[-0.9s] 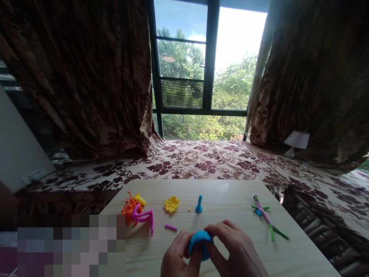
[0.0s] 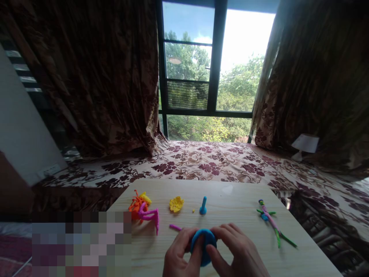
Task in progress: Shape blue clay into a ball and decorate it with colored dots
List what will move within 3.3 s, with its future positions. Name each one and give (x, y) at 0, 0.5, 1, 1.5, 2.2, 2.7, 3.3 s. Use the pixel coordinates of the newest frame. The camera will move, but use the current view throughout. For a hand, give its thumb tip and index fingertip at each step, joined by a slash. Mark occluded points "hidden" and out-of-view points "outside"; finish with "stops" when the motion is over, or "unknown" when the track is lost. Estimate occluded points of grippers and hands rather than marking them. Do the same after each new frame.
blue clay dome: (204, 246) (208, 244) (211, 242) (209, 244) (210, 247) (213, 246) (213, 246)
left hand: (204, 236)/(204, 232) (206, 241)/(205, 228) (205, 242)/(205, 229) (207, 242)/(209, 240) (205, 243)/(209, 236) (208, 243)/(209, 230) (207, 244)/(211, 230)
right hand: (214, 246)/(210, 240) (219, 239)/(212, 236) (219, 238)/(212, 231) (217, 244)/(212, 239) (213, 240)/(209, 239) (216, 238)/(212, 237) (219, 240)/(215, 236)

